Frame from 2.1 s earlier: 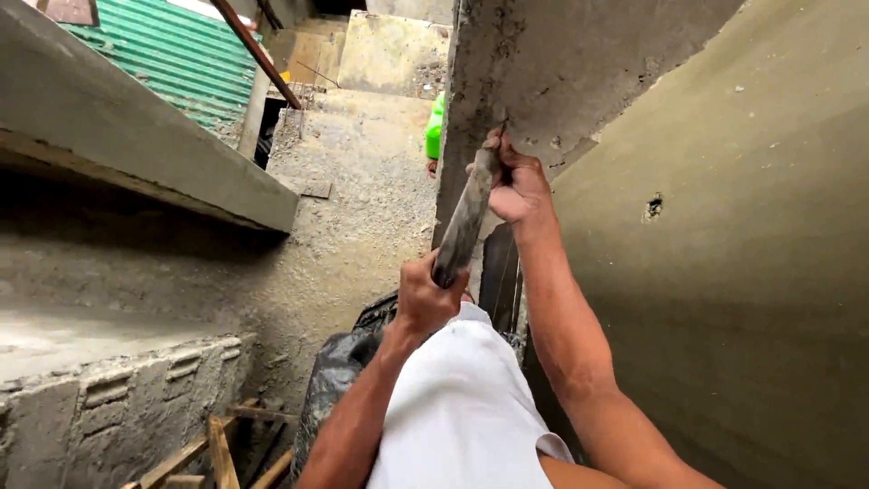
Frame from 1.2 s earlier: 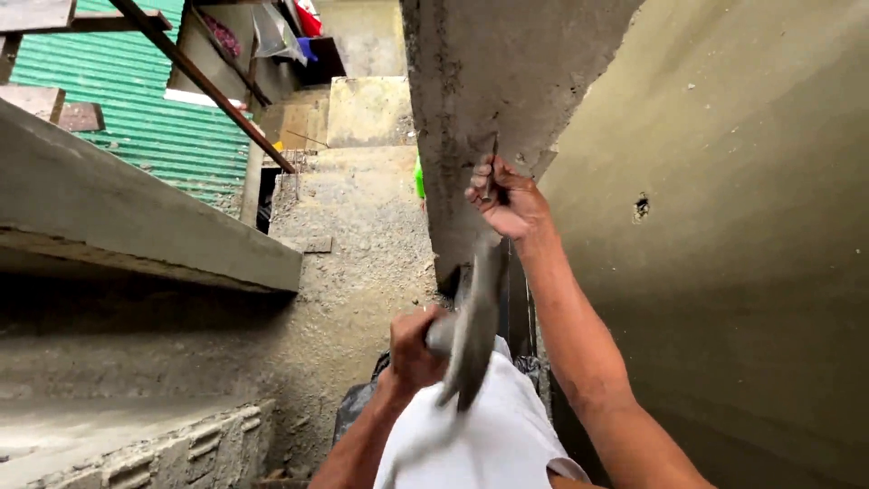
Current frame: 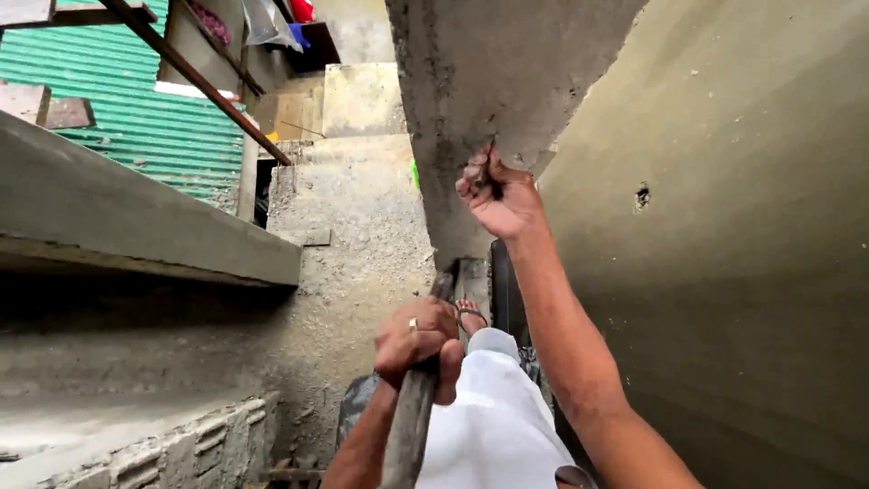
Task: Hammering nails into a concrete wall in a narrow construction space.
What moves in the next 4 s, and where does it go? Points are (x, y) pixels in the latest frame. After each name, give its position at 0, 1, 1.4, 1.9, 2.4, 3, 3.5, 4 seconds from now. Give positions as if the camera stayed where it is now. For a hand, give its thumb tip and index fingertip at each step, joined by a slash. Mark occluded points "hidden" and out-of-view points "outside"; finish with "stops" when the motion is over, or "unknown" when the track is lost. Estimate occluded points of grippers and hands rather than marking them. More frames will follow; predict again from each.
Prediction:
claw hammer with black handle: (418, 387) (416, 403) (439, 261) (447, 235) (441, 238) (436, 235) (425, 240) (360, 417)
left hand: (465, 287)/(458, 313) (468, 300)/(462, 328) (467, 291)/(454, 326) (457, 291)/(445, 326) (461, 286)/(453, 314) (468, 275)/(457, 316) (451, 285)/(444, 306) (374, 449)/(367, 458)
right hand: (494, 151)/(488, 148) (499, 147)/(492, 148) (498, 148)/(491, 151) (498, 150)/(492, 152) (499, 148)/(487, 157) (498, 150)/(489, 155) (490, 156)/(484, 159) (543, 274)/(556, 278)

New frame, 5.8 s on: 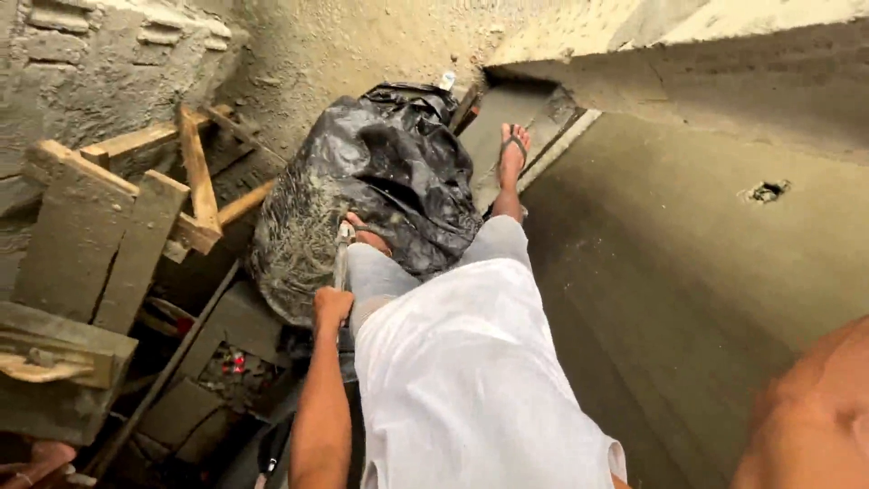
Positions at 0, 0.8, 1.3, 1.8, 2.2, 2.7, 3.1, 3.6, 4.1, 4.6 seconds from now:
claw hammer with black handle: (341, 261) (372, 259) (456, 252) (505, 260) (609, 264) (792, 418) outside outside outside outside
left hand: (341, 302)/(348, 310) (379, 299)/(372, 301) (454, 289)/(445, 300) (500, 303)/(461, 320) (590, 319)/(541, 331) (756, 435)/(736, 420) (841, 384)/(846, 388) outside outside outside

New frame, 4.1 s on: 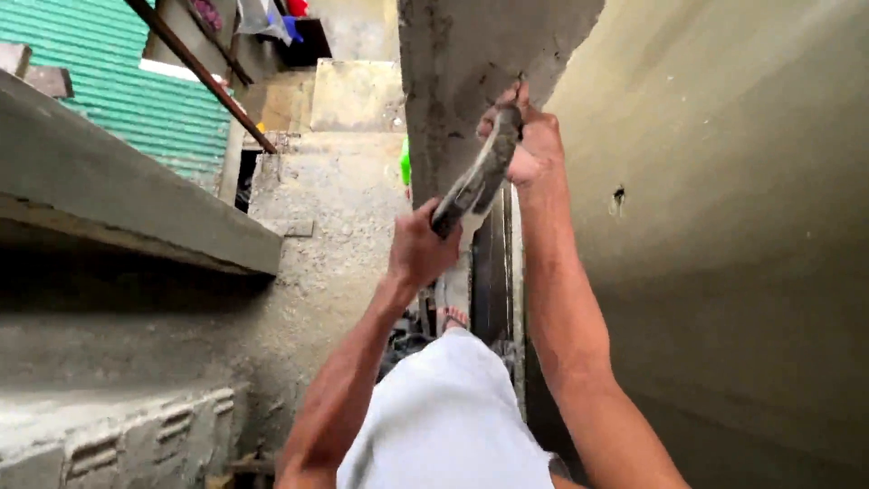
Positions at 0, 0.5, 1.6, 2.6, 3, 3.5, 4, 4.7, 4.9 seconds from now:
claw hammer with black handle: (475, 179) (474, 174) (423, 221) (442, 317) (480, 196) (504, 198) (450, 157) (408, 193) (418, 223)
long steel nail: (519, 90) (518, 85) (478, 207) (522, 91) (521, 91) (520, 92) (519, 92) (465, 141) (467, 115)
left hand: (459, 225)/(454, 231) (458, 228)/(449, 236) (425, 263)/(416, 283) (468, 231)/(462, 242) (476, 220)/(459, 227) (485, 221)/(458, 233) (457, 214)/(452, 229) (420, 238)/(402, 278) (419, 253)/(406, 267)
right hand: (516, 91)/(517, 92) (519, 89)/(516, 93) (482, 194)/(477, 193) (522, 86)/(526, 78) (523, 95)/(525, 101) (525, 78)/(523, 76) (518, 99)/(518, 91) (476, 120)/(465, 122) (476, 95)/(465, 96)

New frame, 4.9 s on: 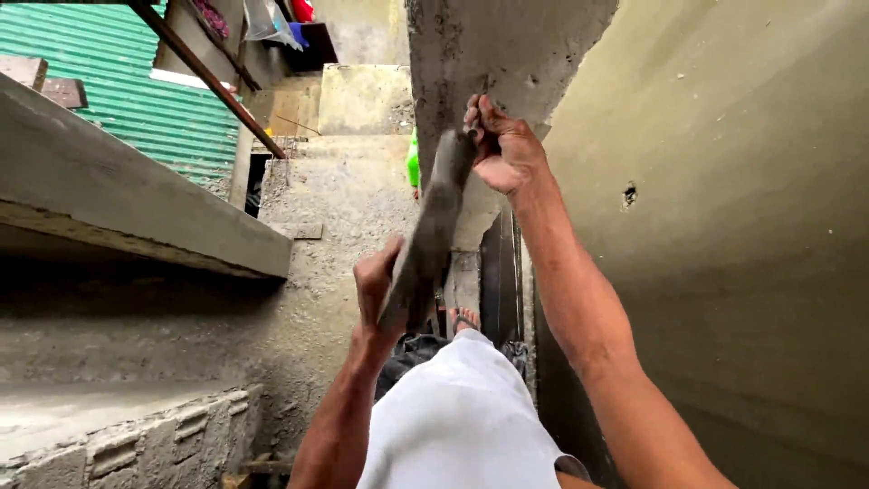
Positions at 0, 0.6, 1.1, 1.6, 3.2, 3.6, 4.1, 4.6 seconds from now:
claw hammer with black handle: (429, 231) (428, 312) (410, 252) (444, 211) (412, 225) (344, 372) (370, 302) (361, 194)
long steel nail: (478, 120) (478, 114) (478, 116) (482, 92) (448, 109) (445, 104) stops
left hand: (430, 260)/(417, 275) (433, 263)/(422, 282) (439, 245)/(425, 279) (448, 240)/(436, 256) (412, 254)/(404, 270) (404, 253)/(399, 286) (412, 253)/(405, 285) (406, 223)/(399, 255)
right hand: (487, 99)/(475, 100) (486, 92)/(476, 97) (490, 97)/(481, 99) (488, 87)/(475, 92) (458, 90)/(448, 94) (456, 87)/(447, 92) (454, 82)/(444, 87) (452, 79)/(450, 85)

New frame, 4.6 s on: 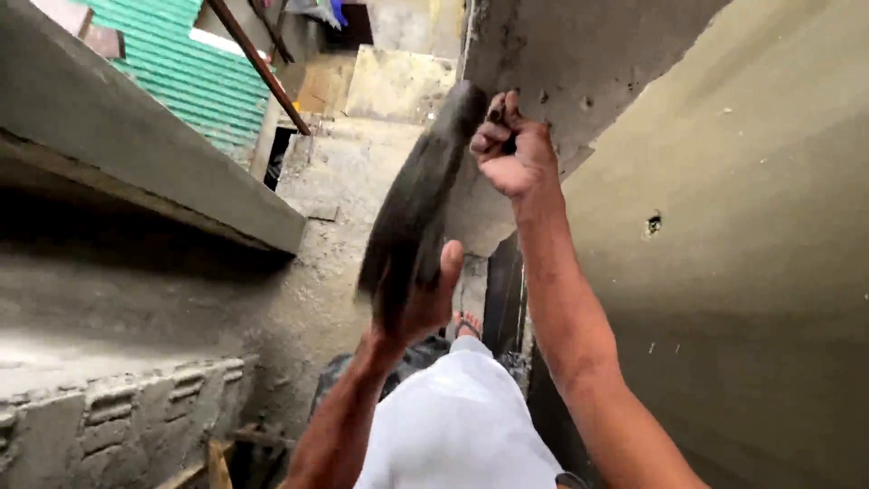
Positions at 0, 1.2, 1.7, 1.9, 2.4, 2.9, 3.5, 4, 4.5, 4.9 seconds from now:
claw hammer with black handle: (415, 204) (331, 368) (270, 332) (273, 337) (307, 323) (297, 366) (293, 347) (231, 309) (360, 273) (439, 283)
long steel nail: (498, 111) (537, 359) (493, 332) (471, 318) (393, 271) (356, 316) (398, 255) (428, 211) (473, 151) (479, 153)
left hand: (457, 241)/(443, 271) (335, 396)/(335, 397) (315, 392)/(326, 357) (314, 388)/(324, 346) (341, 391)/(343, 341) (332, 407)/(330, 375) (325, 376)/(331, 358) (319, 335)/(330, 347) (406, 307)/(393, 336) (455, 275)/(444, 287)
right hand: (513, 91)/(509, 97) (530, 372)/(537, 381) unknown

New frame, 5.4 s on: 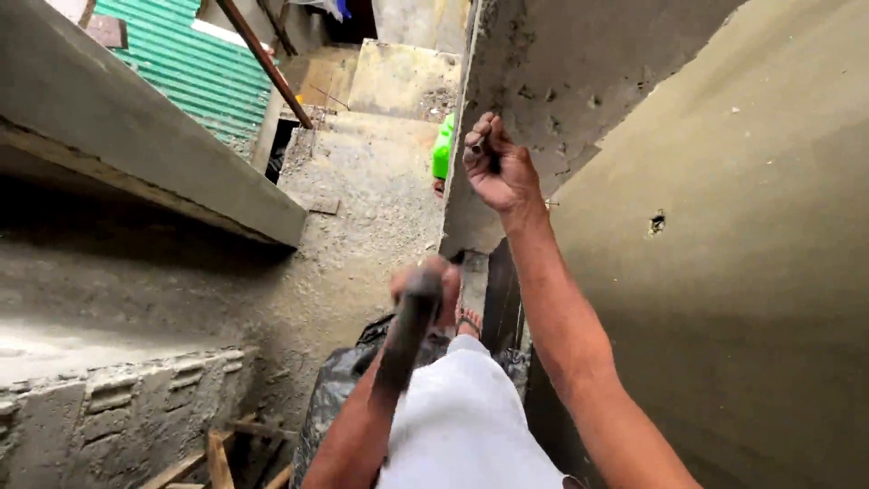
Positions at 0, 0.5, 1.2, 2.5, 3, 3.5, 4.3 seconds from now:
claw hammer with black handle: (407, 333) (381, 354) (468, 209) (402, 268) (399, 281) (398, 368) (451, 235)
long steel nail: (481, 141) (482, 137) (503, 133) hidden (494, 146) (493, 141) (493, 132)
left hand: (462, 268)/(450, 288) (448, 262)/(440, 299) (473, 253)/(458, 276) (413, 325)/(413, 310) (431, 304)/(418, 333) (433, 305)/(429, 324) (467, 266)/(457, 290)
right hand: (497, 118)/(489, 114) (498, 115)/(490, 112) (510, 112)/(502, 112) (455, 128)/(435, 115) (500, 127)/(501, 117) (500, 119)/(493, 114) (500, 124)/(493, 121)

